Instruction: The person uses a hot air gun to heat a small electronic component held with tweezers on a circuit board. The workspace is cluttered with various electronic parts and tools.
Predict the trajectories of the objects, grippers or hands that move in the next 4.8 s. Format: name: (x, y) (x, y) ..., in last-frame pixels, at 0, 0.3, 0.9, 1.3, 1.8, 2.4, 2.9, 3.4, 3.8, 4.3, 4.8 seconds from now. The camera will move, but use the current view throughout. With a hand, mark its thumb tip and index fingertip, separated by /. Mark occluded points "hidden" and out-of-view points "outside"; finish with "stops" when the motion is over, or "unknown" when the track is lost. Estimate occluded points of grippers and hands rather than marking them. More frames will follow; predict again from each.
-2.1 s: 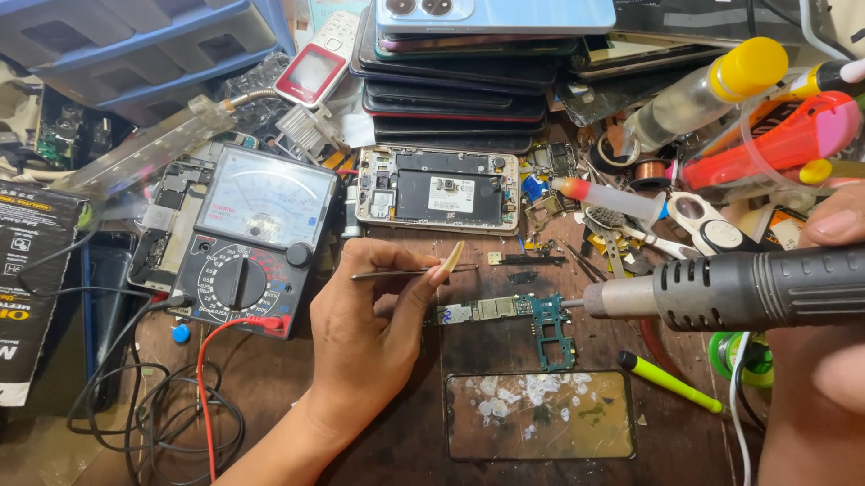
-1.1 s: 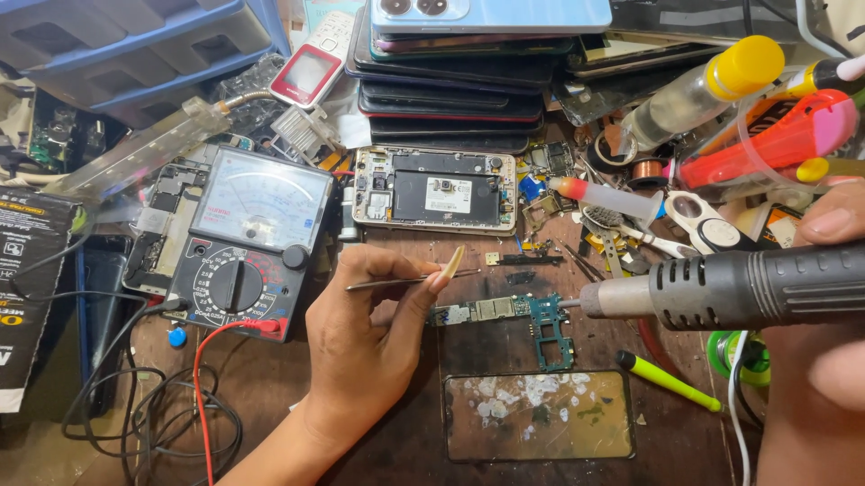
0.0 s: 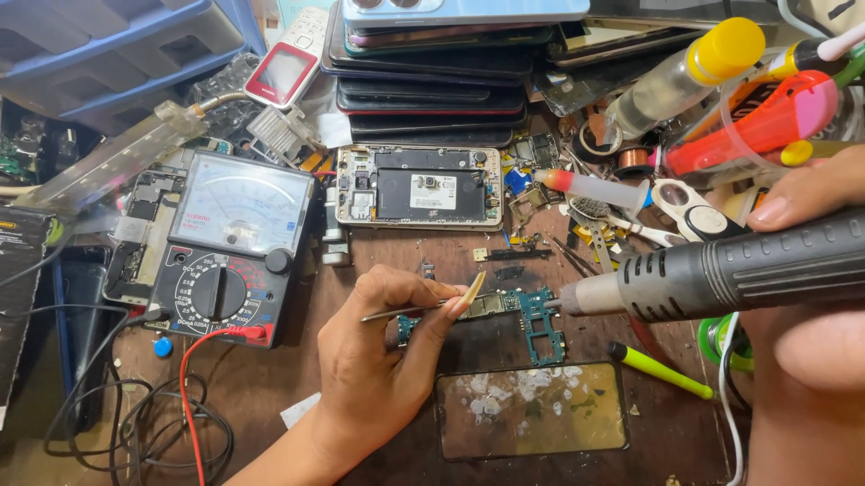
black hot air gun: (720, 277) (708, 280) (676, 276) (669, 276) (680, 276) (687, 275) (681, 271) (679, 272) (672, 272) stops
metal tweezers: (422, 308) (431, 315) (442, 319) stops
left hand: (456, 303)/(432, 307) (461, 311)/(444, 313) (470, 314)/(455, 316) stops
right hand: (816, 300)/(754, 218) (765, 312)/(745, 218) (790, 289)/(716, 222) (810, 283)/(714, 222) (835, 281)/(716, 222) (852, 288)/(714, 228) (841, 279)/(705, 227) (828, 282)/(701, 225) (821, 276)/(692, 238) (823, 279)/(689, 232) (824, 279)/(685, 239)

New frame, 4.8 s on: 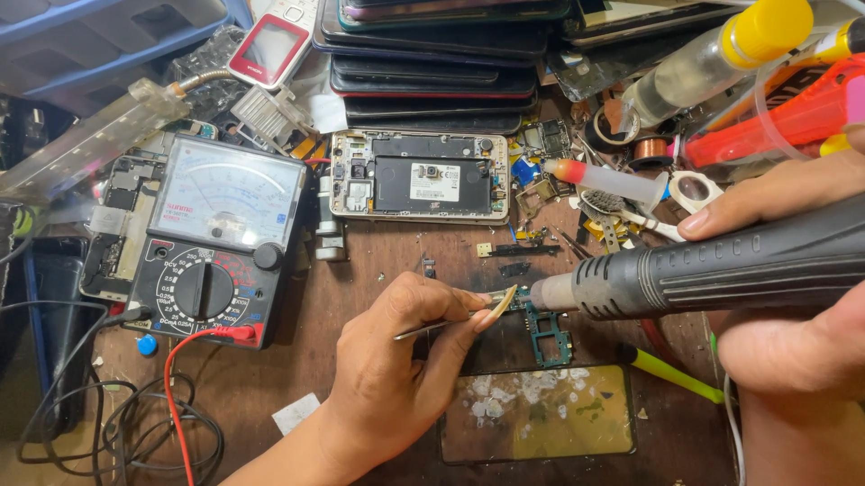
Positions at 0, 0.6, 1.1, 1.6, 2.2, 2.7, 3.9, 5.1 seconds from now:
black hot air gun: (696, 273) (694, 274) (696, 274) (698, 274) (706, 275) stops
metal tweezers: (450, 321) (455, 327) (457, 332) (452, 327) (416, 291) (433, 299) stops
left hand: (480, 317)/(462, 319) (484, 322)/(467, 321) (484, 327)/(467, 326) (484, 323)/(463, 322) (437, 290)/(409, 278) (457, 297)/(426, 286) (468, 299)/(439, 290) (467, 298)/(438, 289)

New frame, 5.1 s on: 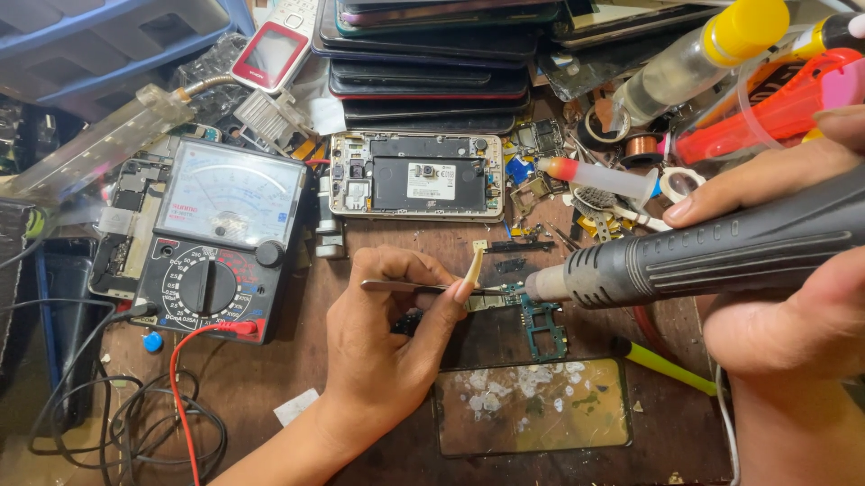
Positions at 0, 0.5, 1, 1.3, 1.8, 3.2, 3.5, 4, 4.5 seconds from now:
metal tweezers: (432, 288) (438, 289) (438, 289) (427, 284) (392, 279) (421, 284) (416, 279) (422, 281) (426, 281)
left hand: (460, 288)/(433, 279) (467, 291)/(437, 281) (467, 291)/(437, 281) (454, 284)/(421, 271) (421, 273)/(390, 265) (448, 280)/(416, 269) (438, 277)/(410, 261) (448, 278)/(417, 264) (452, 280)/(422, 266)
right hand: outside/(694, 224) outside/(693, 218) outside/(692, 220) outside/(693, 218) outside/(687, 216) (850, 251)/(695, 213) outside/(692, 210) outside/(688, 220) outside/(679, 220)

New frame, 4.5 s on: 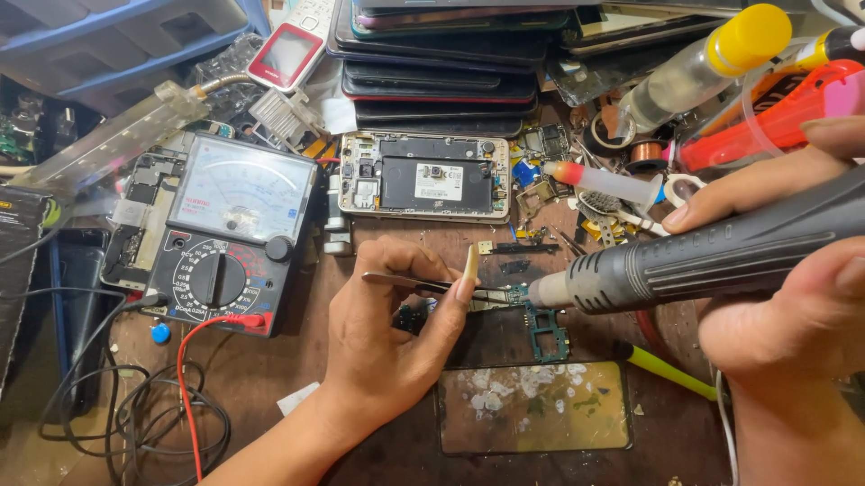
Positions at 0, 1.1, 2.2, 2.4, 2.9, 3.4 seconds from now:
black hot air gun: (695, 262) (696, 260) (702, 261) (706, 261) (729, 255) (743, 251)
metal tweezers: (435, 286) (445, 294) (447, 295) (438, 293) (344, 277) (328, 276)
left hand: (461, 286)/(432, 272) (472, 293)/(443, 288) (473, 292)/(443, 285) (465, 289)/(432, 277) (360, 256)/(319, 264) (343, 252)/(302, 263)
right hand: outside/(688, 233) outside/(695, 230) outside/(698, 232) outside/(710, 227) unknown

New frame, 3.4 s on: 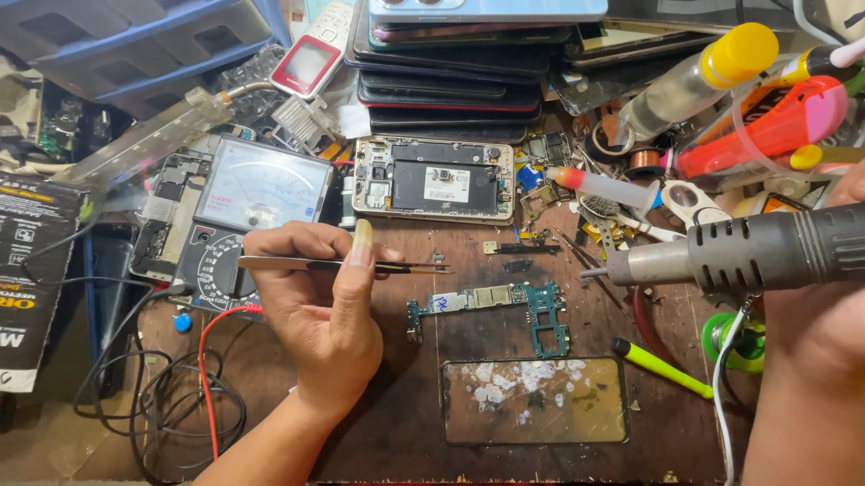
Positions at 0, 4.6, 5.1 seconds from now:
black hot air gun: (737, 252) (722, 264) (722, 264)
metal tweezers: (343, 266) (464, 309) (456, 304)
left hand: (358, 244)/(320, 253) (491, 309)/(466, 308) (485, 304)/(459, 303)
right hand: outside/(862, 233) outside/(824, 212) outside/(825, 215)

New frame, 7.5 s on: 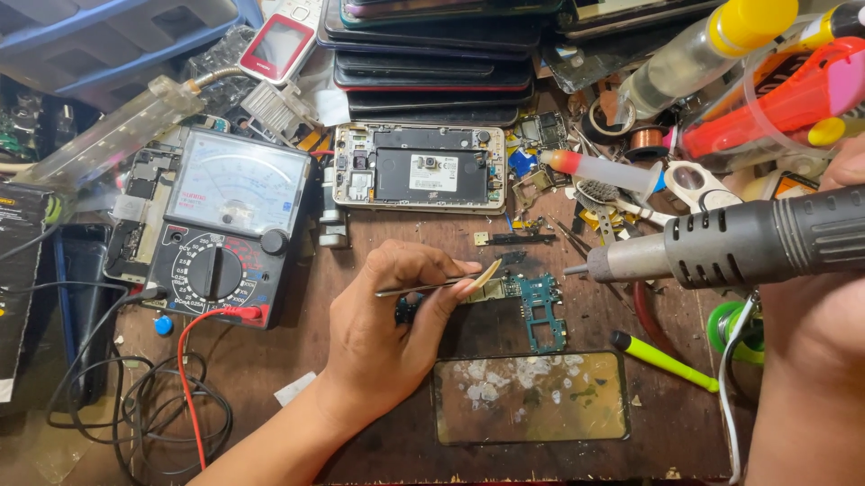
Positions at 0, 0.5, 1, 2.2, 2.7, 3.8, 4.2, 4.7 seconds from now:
black hot air gun: (723, 246) (724, 246) (712, 249) (683, 256) stops
left hand: (460, 283)/(436, 286) (460, 282)/(438, 289) (458, 296)/(430, 300) (469, 299)/(440, 304) stops
right hand: outside/(833, 182) outside/(835, 182) outside/(795, 189) (838, 240)/(712, 218) (839, 243)/(707, 215) (840, 253)/(695, 223) (834, 251)/(699, 219) (835, 254)/(702, 219)

